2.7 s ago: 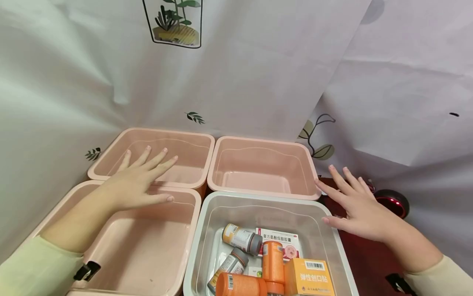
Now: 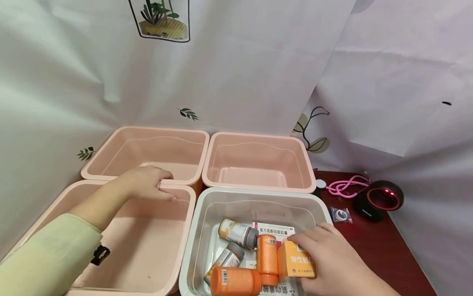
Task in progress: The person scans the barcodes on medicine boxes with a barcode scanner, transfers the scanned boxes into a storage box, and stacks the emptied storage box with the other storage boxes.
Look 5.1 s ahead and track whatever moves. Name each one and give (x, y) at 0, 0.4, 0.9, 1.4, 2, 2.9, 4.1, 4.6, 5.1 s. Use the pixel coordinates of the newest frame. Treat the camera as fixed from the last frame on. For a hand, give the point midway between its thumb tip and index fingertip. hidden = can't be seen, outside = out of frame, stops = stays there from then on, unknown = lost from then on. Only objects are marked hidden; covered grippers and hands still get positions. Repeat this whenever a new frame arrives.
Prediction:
orange bandage box: (298, 260) (302, 248) (360, 234) (376, 234) (388, 235) (381, 232) (319, 166) (303, 157) (273, 183)
left hand: (168, 195) (166, 196) (165, 195) (167, 195) (168, 195) (169, 195) (152, 197) (122, 194) (124, 192)
right hand: (289, 263) (301, 249) (382, 223) unknown

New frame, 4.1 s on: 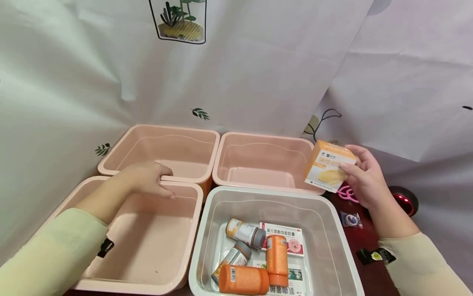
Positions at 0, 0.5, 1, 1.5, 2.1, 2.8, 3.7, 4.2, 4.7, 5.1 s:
orange bandage box: (330, 167) (314, 158) (283, 183) stops
orange medicine bottle: (277, 260) (277, 260) (277, 260) (277, 260) (277, 260) (280, 271) (275, 266) (293, 249) (360, 242) (404, 238)
left hand: (164, 193) (135, 190) (137, 188) stops
right hand: (344, 156) (325, 150) (317, 155) (294, 203) (272, 247) (281, 258) (275, 267) (301, 242) unknown

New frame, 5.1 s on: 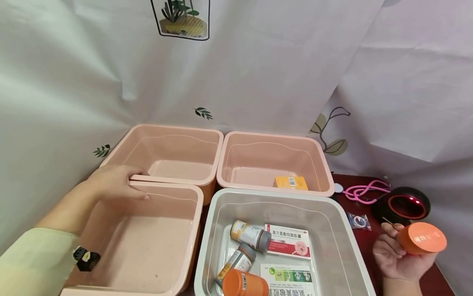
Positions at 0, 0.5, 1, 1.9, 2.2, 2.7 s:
orange medicine bottle: (420, 239) (405, 227) (394, 220) (320, 154) (275, 151) (231, 151)
right hand: (417, 233) (398, 229) (404, 223) (331, 145) (279, 141) (226, 144)

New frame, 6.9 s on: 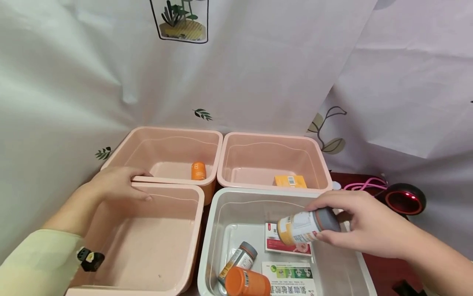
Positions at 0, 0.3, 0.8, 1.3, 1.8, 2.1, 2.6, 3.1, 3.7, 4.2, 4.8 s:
grey-capped bottle with white and yellow label: (307, 226) (345, 229) (389, 222) (411, 228) (412, 231) (410, 231) (406, 225) (403, 221) (384, 205) (352, 182) (329, 173)
right hand: (313, 227) (358, 224) (404, 221) (417, 228) (413, 234) (412, 234) (410, 230) (409, 226) (396, 205) (365, 174) (331, 154)

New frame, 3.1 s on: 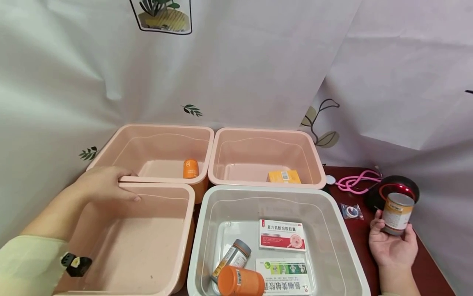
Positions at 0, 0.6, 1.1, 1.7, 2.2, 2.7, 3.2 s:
grey-capped bottle with white and yellow label: (397, 214) (377, 199) (344, 177) (319, 169) (265, 161) (214, 153) (197, 147)
right hand: (403, 219) (390, 200) (359, 169) (323, 149) (261, 149) (215, 148) (196, 140)

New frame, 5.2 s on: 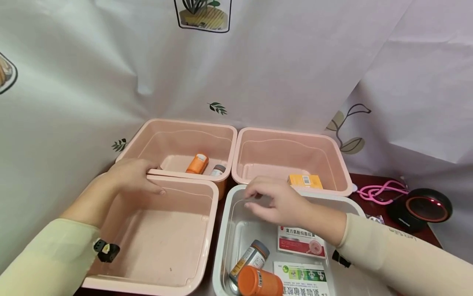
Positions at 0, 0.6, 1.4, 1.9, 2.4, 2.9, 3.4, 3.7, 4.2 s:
grey-capped bottle with white and yellow label: (250, 260) (250, 260) (248, 261) (250, 253) (254, 242) (266, 222) (318, 204) (355, 200) (412, 201)
right hand: (242, 205) (248, 259) (251, 265) (254, 259) (254, 242) (263, 222) (318, 208) (356, 204) (412, 201)

